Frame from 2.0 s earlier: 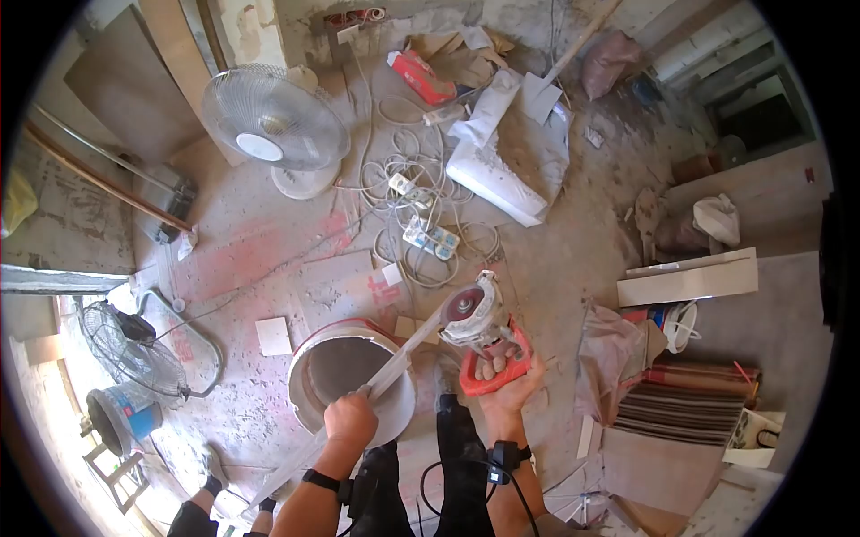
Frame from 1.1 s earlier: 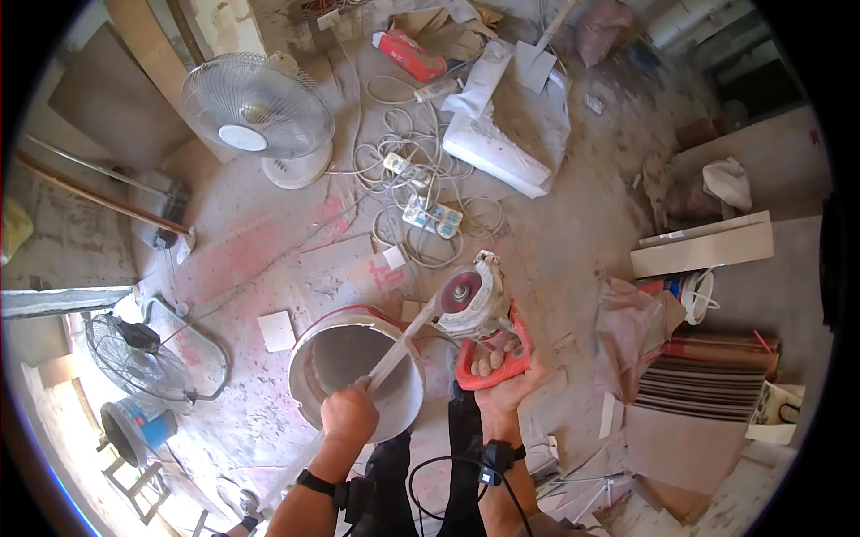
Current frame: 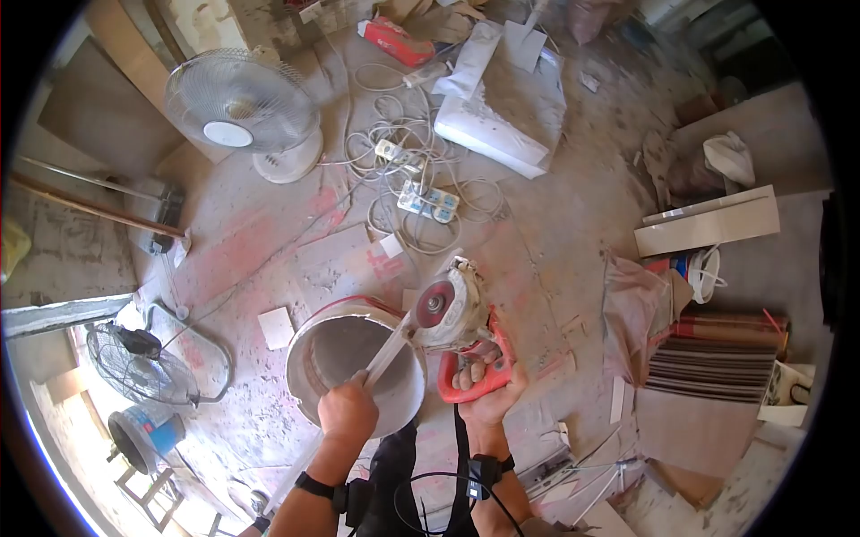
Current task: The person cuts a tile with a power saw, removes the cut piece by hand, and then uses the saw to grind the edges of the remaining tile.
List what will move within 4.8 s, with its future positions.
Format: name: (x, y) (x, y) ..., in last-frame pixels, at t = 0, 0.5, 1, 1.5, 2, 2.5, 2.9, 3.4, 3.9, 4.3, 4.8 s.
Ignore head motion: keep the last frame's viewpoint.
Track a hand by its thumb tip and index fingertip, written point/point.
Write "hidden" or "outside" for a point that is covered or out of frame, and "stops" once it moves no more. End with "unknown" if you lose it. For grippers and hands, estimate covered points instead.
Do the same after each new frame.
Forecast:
red and silver power tile saw: (461, 330) (464, 331) (470, 326) (500, 322) (493, 334) (496, 341) (492, 335) (495, 333) (505, 327) (546, 315) (509, 332)
left hand: (365, 389)/(368, 378) (364, 391)/(367, 379) (365, 395)/(367, 381) (370, 395)/(375, 382) (380, 399)/(384, 383) (382, 400)/(383, 381) (381, 399)/(381, 383) (380, 401)/(379, 383) (381, 402)/(379, 388) (382, 399)/(386, 385) (384, 399)/(386, 383)
right hand: (524, 359)/(494, 357) (525, 361)/(492, 361) (532, 355)/(500, 356) (557, 348)/(530, 344) (553, 354)/(526, 359) (556, 366)/(527, 369) (552, 362)/(520, 362) (553, 360)/(522, 361) (560, 354)/(532, 354) (603, 335)/(580, 340) (566, 351)/(536, 356)

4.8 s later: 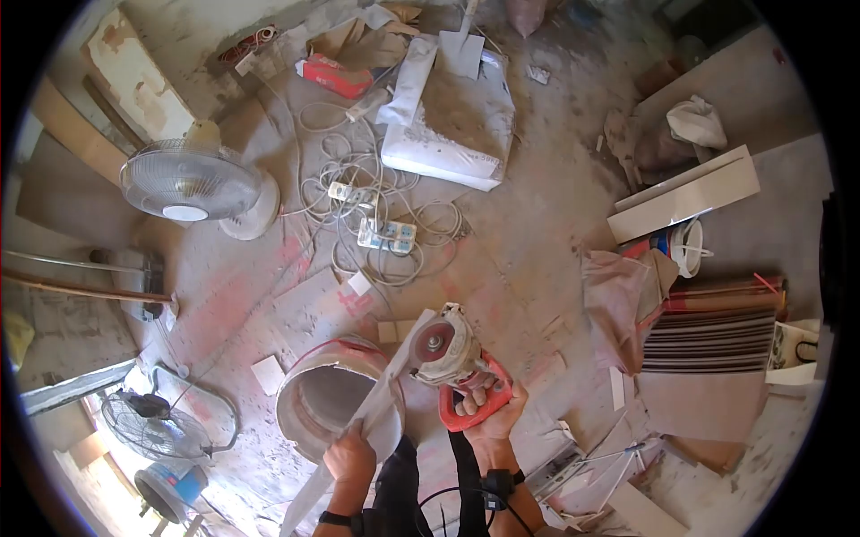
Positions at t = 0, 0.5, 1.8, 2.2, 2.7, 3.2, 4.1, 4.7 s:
red and silver power tile saw: (461, 367) (471, 356) (497, 352) (484, 315) (475, 323) (495, 335) (483, 311) (486, 273)
long notched beige tile: (355, 432) (353, 435) (360, 427) (363, 415) stops
left hand: (360, 437)/(361, 422) (359, 439)/(359, 424) (396, 422)/(349, 408) (426, 419)/(419, 421) (515, 354)/(506, 340) (507, 335)/(515, 352) (515, 337)/(500, 340) (515, 319)/(499, 316)
right hand: (521, 377)/(490, 386) (531, 363)/(504, 374) (547, 322)/(531, 343) (538, 279)/(527, 304) (520, 316)/(498, 308) (518, 369)/(508, 353) (502, 337)/(494, 346) (515, 301)/(505, 298)

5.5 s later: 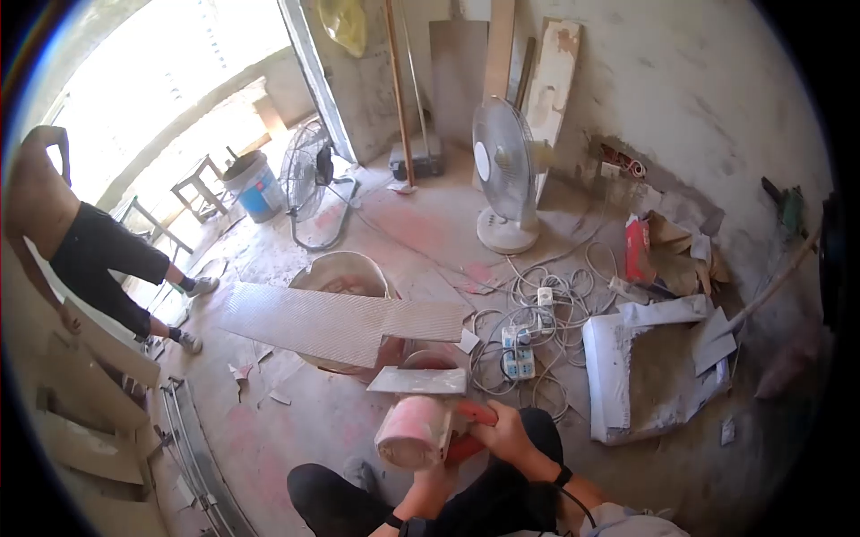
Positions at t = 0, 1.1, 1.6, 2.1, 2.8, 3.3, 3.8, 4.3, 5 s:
red and silver power tile saw: (425, 412) (443, 386) (436, 385) (438, 385) (441, 386) (439, 384) (423, 382) (431, 383) (440, 384)
left hand: (458, 437)/(447, 421) (451, 410)/(442, 399) (443, 407)/(435, 397) (434, 403)/(435, 395) (434, 403)/(436, 396) (435, 401)/(437, 393) (430, 398)/(428, 390) (432, 399)/(438, 392) (435, 398)/(439, 391)
right hand: (473, 425)/(479, 418) (476, 410)/(476, 398) (470, 406)/(470, 396) (466, 404)/(468, 395) (473, 405)/(473, 397) (472, 398)/(472, 388) (463, 394)/(466, 384) (469, 395)/(471, 388) (473, 398)/(474, 387)

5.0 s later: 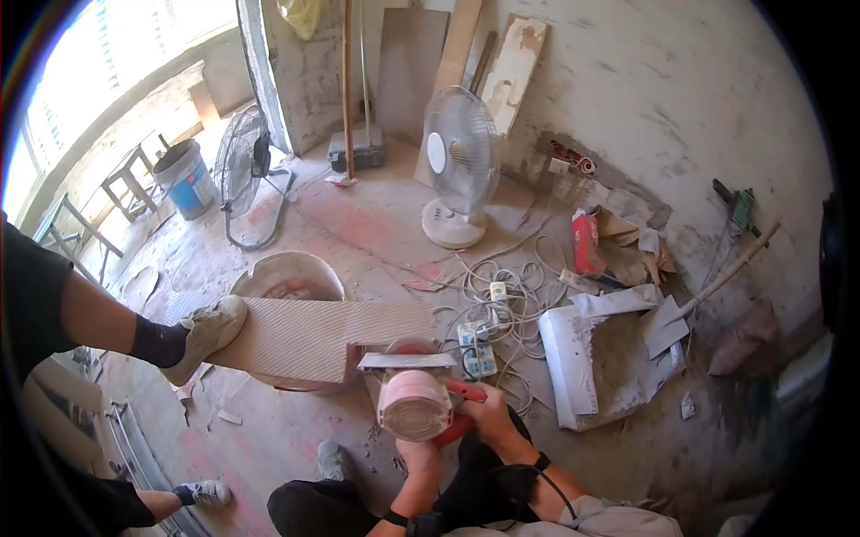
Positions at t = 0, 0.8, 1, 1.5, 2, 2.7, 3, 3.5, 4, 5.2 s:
left hand: (416, 411)/(416, 402) (421, 411)/(412, 403) (420, 410)/(411, 401) (418, 405)/(414, 397) (411, 401)/(413, 392) (419, 401)/(417, 393) (429, 408)/(424, 399) (428, 411)/(427, 399) (434, 410)/(423, 399) (465, 420)/(435, 402)
right hand: (458, 406)/(455, 394) (463, 407)/(460, 396) (458, 407)/(456, 397) (453, 394)/(452, 384) (450, 388)/(450, 383) (454, 393)/(458, 388) (465, 400)/(464, 392) (470, 402)/(468, 390) (469, 400)/(467, 389) (474, 403)/(474, 396)

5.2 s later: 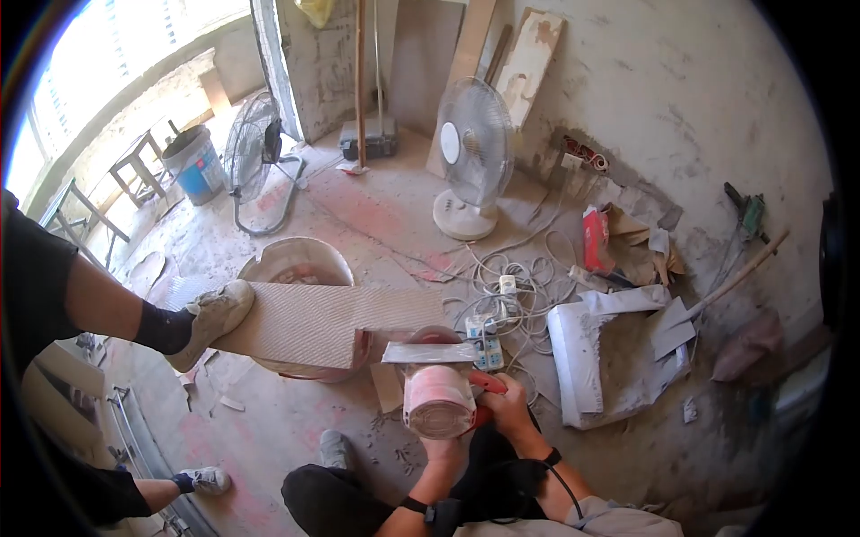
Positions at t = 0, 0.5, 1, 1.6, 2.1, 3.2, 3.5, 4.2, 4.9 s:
red and silver power tile saw: (439, 388) (460, 386) (448, 385) (435, 382) (431, 374) (452, 383) (446, 370) (435, 370) (428, 367)
left hand: (472, 414)/(442, 395) (461, 405)/(452, 391) (463, 410)/(449, 394) (452, 401)/(434, 390) (466, 392)/(447, 381) (510, 398)/(486, 383) (471, 379)/(463, 382) (454, 375)/(448, 377) (450, 368)/(439, 376)
right hand: (482, 397)/(482, 390) (499, 397)/(495, 387) (488, 394)/(484, 382) (476, 388)/(479, 381) (479, 370)/(479, 364) (489, 345)/(486, 339) (484, 342)/(482, 338) (470, 341)/(467, 334) (462, 334)/(461, 329)

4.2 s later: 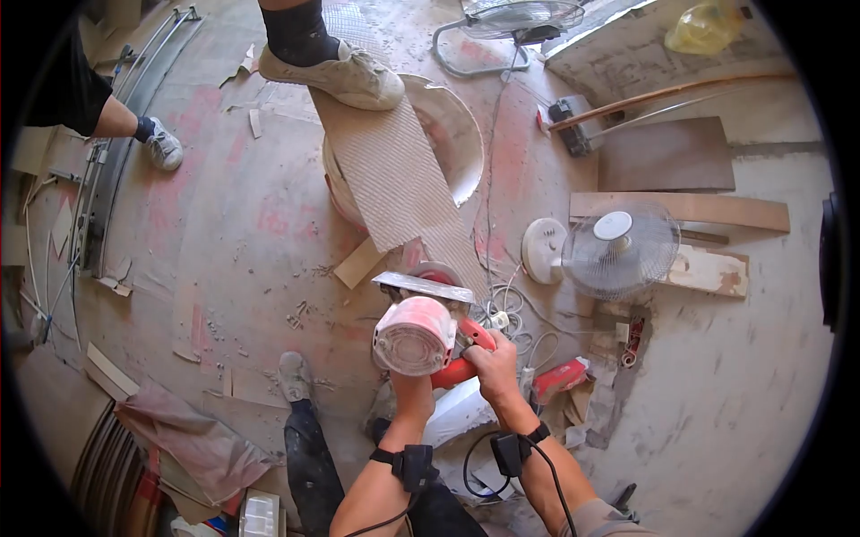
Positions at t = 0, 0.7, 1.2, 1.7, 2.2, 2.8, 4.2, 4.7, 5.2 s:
red and silver power tile saw: (423, 326) (423, 320) (419, 317) (418, 319) (420, 325) (419, 331) (437, 356) (438, 356) (446, 370)
left hand: (428, 346)/(419, 338) (433, 341)/(417, 329) (433, 344)/(414, 325) (433, 343)/(412, 326) (432, 346)/(414, 332) (428, 350)/(416, 338) (441, 378)/(430, 367) (442, 378)/(430, 364) (457, 397)/(439, 379)
right hand: (468, 349)/(471, 342) (471, 340)/(473, 334) (469, 335)/(472, 329) (471, 335)/(471, 327) (471, 343)/(473, 335) (472, 350)/(474, 343) (480, 378)/(484, 373) (477, 377)/(480, 371) (485, 391)/(488, 382)

